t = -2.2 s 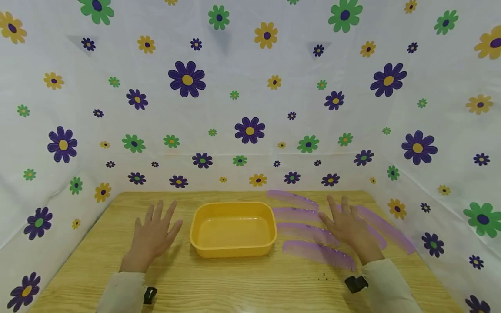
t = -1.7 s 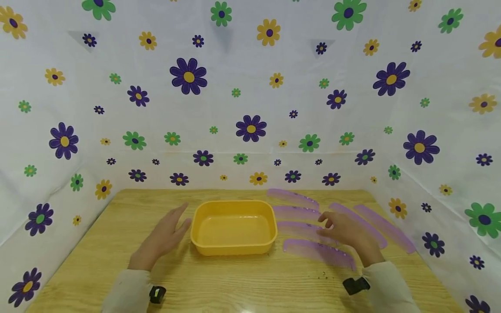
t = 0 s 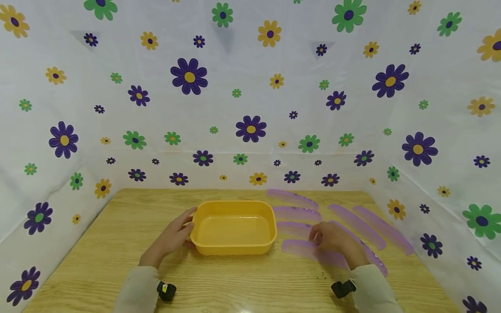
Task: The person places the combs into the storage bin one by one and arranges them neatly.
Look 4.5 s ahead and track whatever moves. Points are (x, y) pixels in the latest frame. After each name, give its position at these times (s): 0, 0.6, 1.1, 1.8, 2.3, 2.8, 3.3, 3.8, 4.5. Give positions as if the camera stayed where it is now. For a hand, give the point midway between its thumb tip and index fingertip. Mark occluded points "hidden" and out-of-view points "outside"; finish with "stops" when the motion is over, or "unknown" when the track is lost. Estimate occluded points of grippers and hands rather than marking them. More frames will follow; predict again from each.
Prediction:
translucent purple comb: (317, 251) (317, 252) (316, 251) (319, 247) (322, 242) (321, 237) (321, 222) (313, 214) (300, 212)
right hand: (312, 244) (312, 245) (314, 245) (316, 240) (317, 233) (317, 227) (316, 213) (309, 206) (295, 203)

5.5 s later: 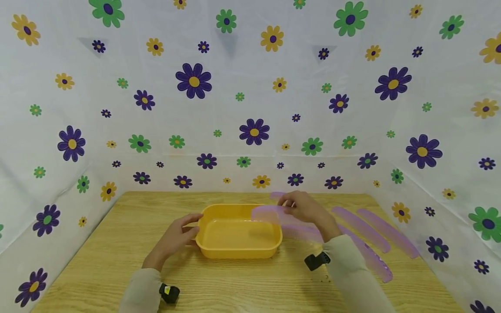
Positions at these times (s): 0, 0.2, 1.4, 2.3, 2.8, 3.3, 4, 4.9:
translucent purple comb: (285, 217) (282, 217) (262, 221) (249, 225) (245, 227) (242, 231) (240, 235) (239, 238)
right hand: (282, 206) (279, 207) (259, 213) (247, 217) (243, 218) (240, 223) (239, 227) (240, 231)

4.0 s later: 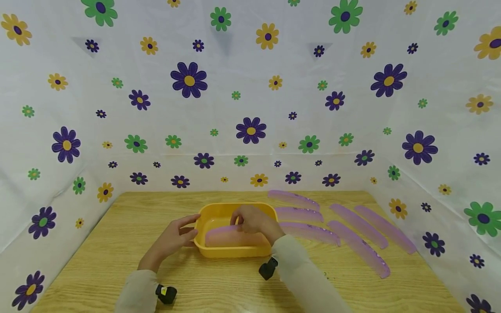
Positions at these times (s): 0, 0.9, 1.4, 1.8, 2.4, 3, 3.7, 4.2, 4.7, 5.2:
right hand: (237, 226) (238, 230) (238, 231) (238, 232) (238, 232) (237, 234) (237, 234) (240, 230) (243, 227) (254, 221)

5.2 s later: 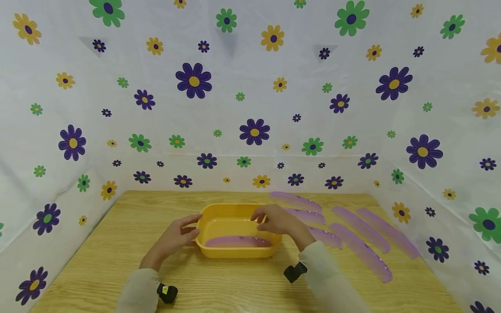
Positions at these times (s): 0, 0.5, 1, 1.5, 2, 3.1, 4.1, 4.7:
right hand: (257, 223) (274, 220) (283, 219) (293, 222) (299, 223) (309, 225) (307, 228) (308, 229)

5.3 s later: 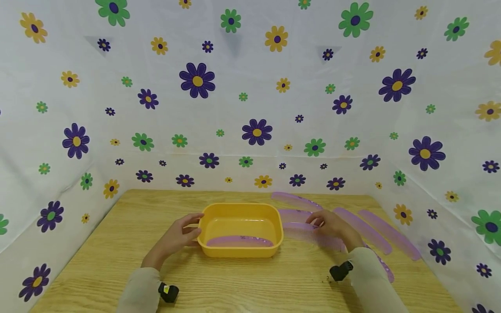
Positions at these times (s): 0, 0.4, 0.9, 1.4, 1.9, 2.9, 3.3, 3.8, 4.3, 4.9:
translucent purple comb: (314, 232) (316, 228) (317, 226) (316, 219) (314, 211) (309, 205) (305, 205) (297, 204) (288, 206) (278, 208)
right hand: (310, 226) (313, 221) (314, 218) (313, 210) (310, 204) (307, 197) (302, 196) (294, 197) (285, 198) (276, 200)

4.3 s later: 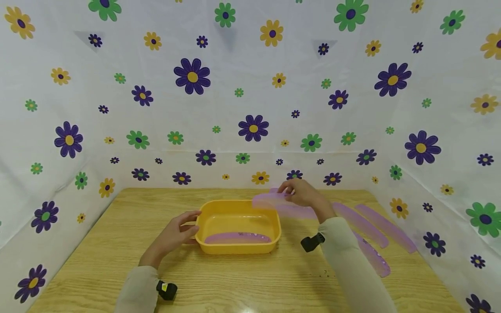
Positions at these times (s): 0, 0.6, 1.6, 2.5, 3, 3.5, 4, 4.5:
translucent purple comb: (285, 203) (276, 205) (262, 208) (249, 211) (245, 214) (240, 218) (239, 221) (237, 223)
right hand: (282, 194) (274, 196) (261, 200) (247, 203) (244, 206) (239, 209) (240, 211) (240, 213)

